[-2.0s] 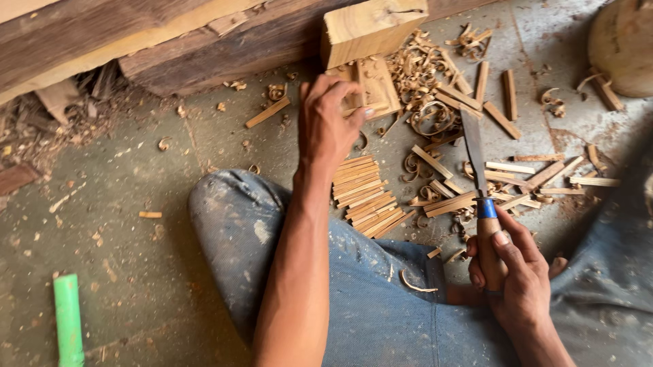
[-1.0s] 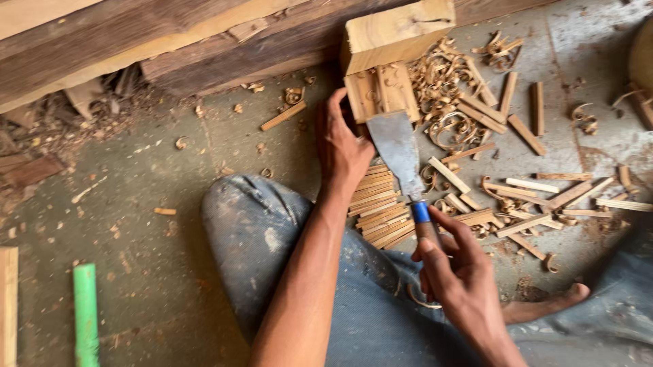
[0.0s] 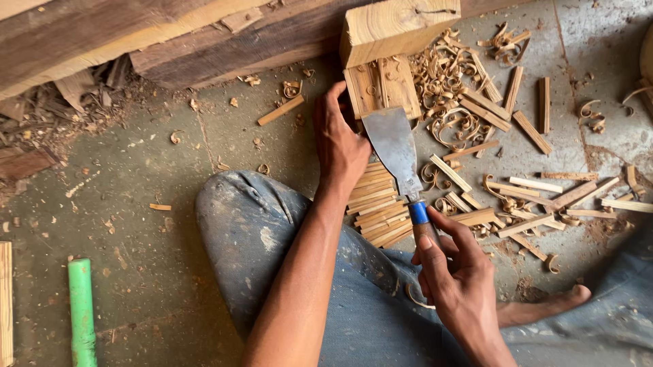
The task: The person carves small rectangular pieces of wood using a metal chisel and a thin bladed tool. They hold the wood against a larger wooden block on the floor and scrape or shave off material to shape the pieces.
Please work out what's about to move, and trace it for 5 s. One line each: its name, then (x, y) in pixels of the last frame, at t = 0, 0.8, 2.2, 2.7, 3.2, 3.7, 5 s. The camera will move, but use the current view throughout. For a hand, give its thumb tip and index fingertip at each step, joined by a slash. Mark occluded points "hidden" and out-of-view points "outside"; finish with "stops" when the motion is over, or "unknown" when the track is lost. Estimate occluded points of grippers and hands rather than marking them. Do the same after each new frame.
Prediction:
wide metal chisel with blue collar: (413, 201) (413, 200) (403, 185) (400, 189) (393, 174) (401, 148) (405, 192)
left hand: (358, 130)/(337, 79) (368, 124)/(343, 84) (352, 141)/(335, 84) (351, 138)/(336, 82) (357, 132)/(338, 90) (372, 123)/(339, 79) (356, 132)/(363, 117)
right hand: (425, 241)/(434, 208) (427, 237)/(429, 210) (415, 226)/(411, 199) (410, 223)/(408, 196) (403, 208)/(407, 189) (419, 179)/(415, 159) (419, 227)/(413, 198)

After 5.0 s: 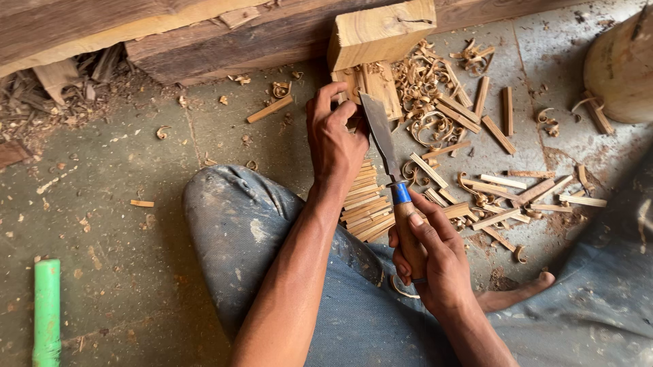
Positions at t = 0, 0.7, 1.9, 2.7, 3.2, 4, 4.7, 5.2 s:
wide metal chisel with blue collar: (398, 186) (473, 206) (464, 206) (399, 193) (395, 155) (392, 139) (394, 153) (395, 163)
thin wooden strip: hidden (376, 111) (375, 101) (365, 99) (360, 97) (353, 94) (354, 96) hidden
left hand: (348, 131)/(354, 116) (370, 117)/(360, 94) (372, 115)/(371, 111) (338, 118)/(339, 96) (359, 122)/(330, 92) (362, 119)/(332, 94) (363, 121)/(333, 95) (364, 121)/(355, 94)
right hand: (414, 218)/(405, 193) (488, 244)/(481, 213) (478, 242)/(471, 210) (411, 230)/(415, 198) (403, 184)/(413, 163) (399, 162)/(407, 148) (399, 176)/(407, 160) (404, 193)/(412, 174)

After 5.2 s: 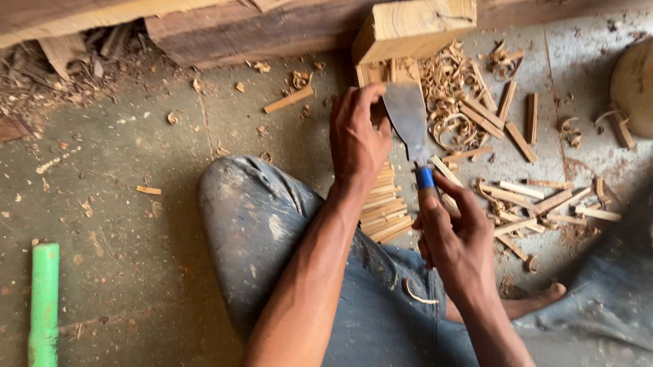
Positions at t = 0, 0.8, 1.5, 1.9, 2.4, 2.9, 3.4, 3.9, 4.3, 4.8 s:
wide metal chisel with blue collar: (421, 168) (415, 154) (414, 157) (426, 170) (437, 169) (462, 194) (478, 189) (430, 149) (432, 141) (426, 149)
thin wooden strip: hidden hidden hidden hidden hidden (387, 96) (391, 107) (378, 107) stops
left hand: (386, 121)/(381, 92) (380, 121)/(368, 85) (381, 121)/(369, 94) (381, 120)/(369, 88) (383, 121)/(367, 90) (396, 118)/(373, 87) (394, 118)/(372, 103) (380, 121)/(355, 97) (383, 120)/(358, 97) (378, 117)/(368, 93)
right hand: (431, 200)/(437, 181) (425, 185)/(423, 167) (426, 185)/(420, 166) (443, 193)/(435, 174) (451, 188)/(441, 172) (477, 223)/(468, 203) (488, 224)/(484, 202) (444, 178)/(440, 157) (445, 167)/(441, 150) (441, 174)/(435, 156)

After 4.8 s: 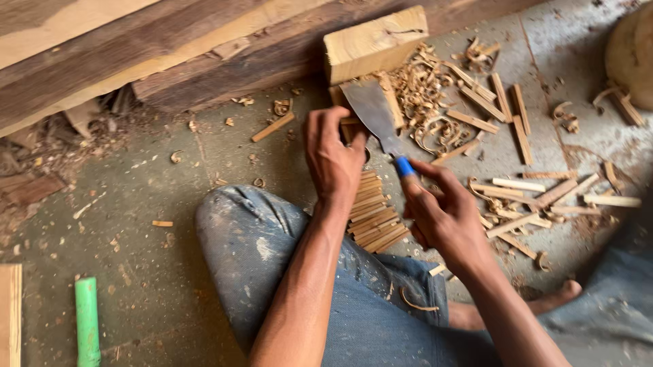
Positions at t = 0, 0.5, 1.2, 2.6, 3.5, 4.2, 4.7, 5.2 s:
wide metal chisel with blue collar: (399, 159) (395, 172) (401, 173) (394, 152) (390, 170) (380, 163) (388, 162) (392, 167)
left hand: (359, 131)/(343, 112) (355, 139)/(354, 130) (357, 138)/(355, 133) (367, 134)/(342, 118) (356, 132)/(346, 116) (352, 132)/(332, 119) (354, 134)/(340, 117) (358, 138)/(355, 130)
right hand: (413, 183)/(413, 163) (409, 201)/(407, 178) (412, 201)/(416, 174) (398, 188)/(407, 164) (398, 197)/(405, 175) (393, 190)/(390, 168) (403, 189)/(394, 169) (406, 194)/(403, 173)

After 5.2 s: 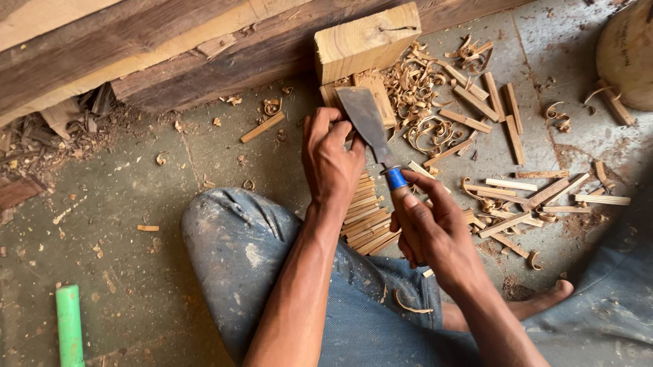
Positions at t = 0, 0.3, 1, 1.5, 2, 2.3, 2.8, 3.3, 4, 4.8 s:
wide metal chisel with blue collar: (391, 170) (393, 169) (423, 174) (424, 206) (422, 199) (399, 177) (396, 176) (386, 159) (396, 170) (382, 169)
thin wooden strip: hidden hidden (352, 124) (372, 123) (359, 122) (355, 124) (348, 127) (350, 125) (346, 125) hidden
left hand: (355, 141)/(352, 132) (358, 142)/(354, 137) (362, 130)/(355, 130) (364, 129)/(355, 128) (362, 131)/(351, 127) (360, 135)/(345, 111) (357, 136)/(345, 117) (353, 135)/(317, 109) (348, 137)/(336, 118) (350, 140)/(347, 133)
right hand: (406, 198)/(402, 176) (409, 196)/(408, 174) (440, 207)/(434, 183) (433, 249)/(440, 218) (431, 238)/(439, 206) (410, 208)/(413, 179) (409, 205)/(411, 178) (397, 185)/(400, 162) (410, 198)/(408, 175) (395, 198)/(399, 173)

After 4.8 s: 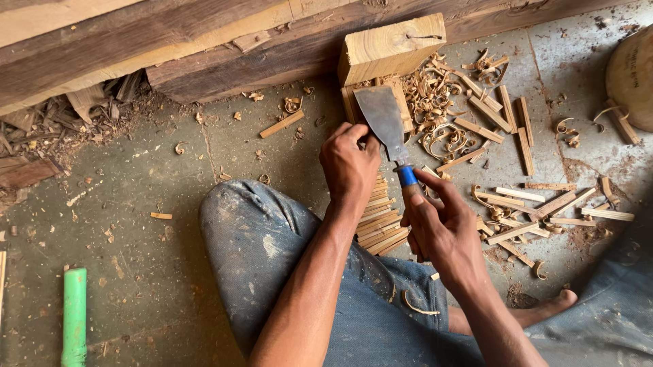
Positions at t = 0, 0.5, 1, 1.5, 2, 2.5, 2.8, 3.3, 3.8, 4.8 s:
right hand: (415, 196)/(418, 173) (413, 181)/(417, 162) (418, 193)/(424, 174) (412, 194)/(418, 173) (417, 190)/(422, 171) (415, 189)/(422, 172) (418, 198)/(424, 179) (413, 194)/(420, 176) (410, 186)/(416, 167) (417, 186)/(423, 171)

